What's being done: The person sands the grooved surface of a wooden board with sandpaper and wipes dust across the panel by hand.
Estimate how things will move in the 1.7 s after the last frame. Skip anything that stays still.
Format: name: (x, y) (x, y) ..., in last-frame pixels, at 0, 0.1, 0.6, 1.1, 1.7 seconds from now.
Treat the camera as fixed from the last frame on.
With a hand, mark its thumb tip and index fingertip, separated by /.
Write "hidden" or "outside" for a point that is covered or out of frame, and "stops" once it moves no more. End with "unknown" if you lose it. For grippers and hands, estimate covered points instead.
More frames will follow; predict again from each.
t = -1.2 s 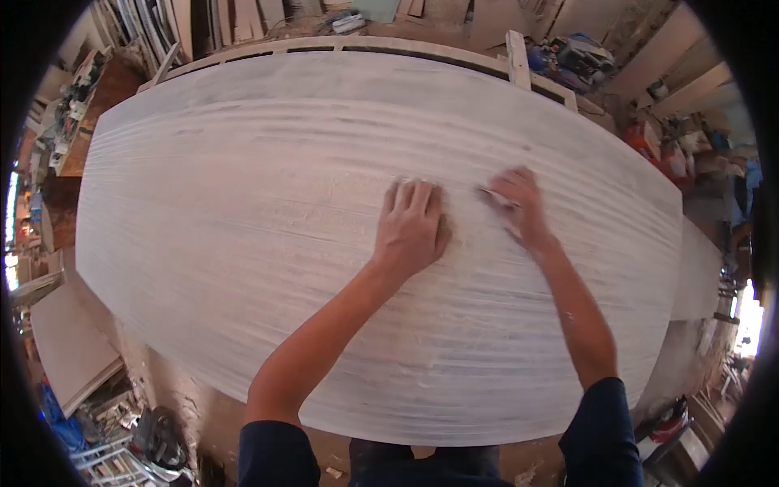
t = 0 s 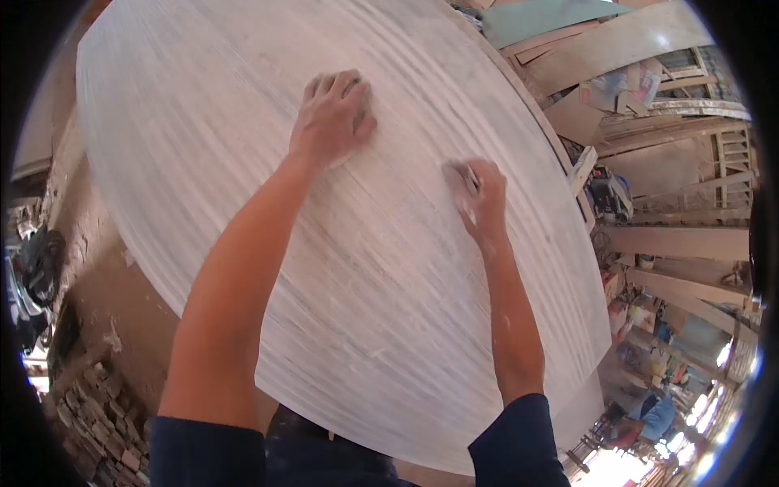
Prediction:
small folded sandpaper: (463, 174) (473, 187) (401, 106) (416, 114) (385, 99)
right hand: (454, 175)/(460, 172) (454, 176)/(461, 172) (403, 119)/(406, 117) (415, 132)/(413, 127) (390, 109)/(390, 102)

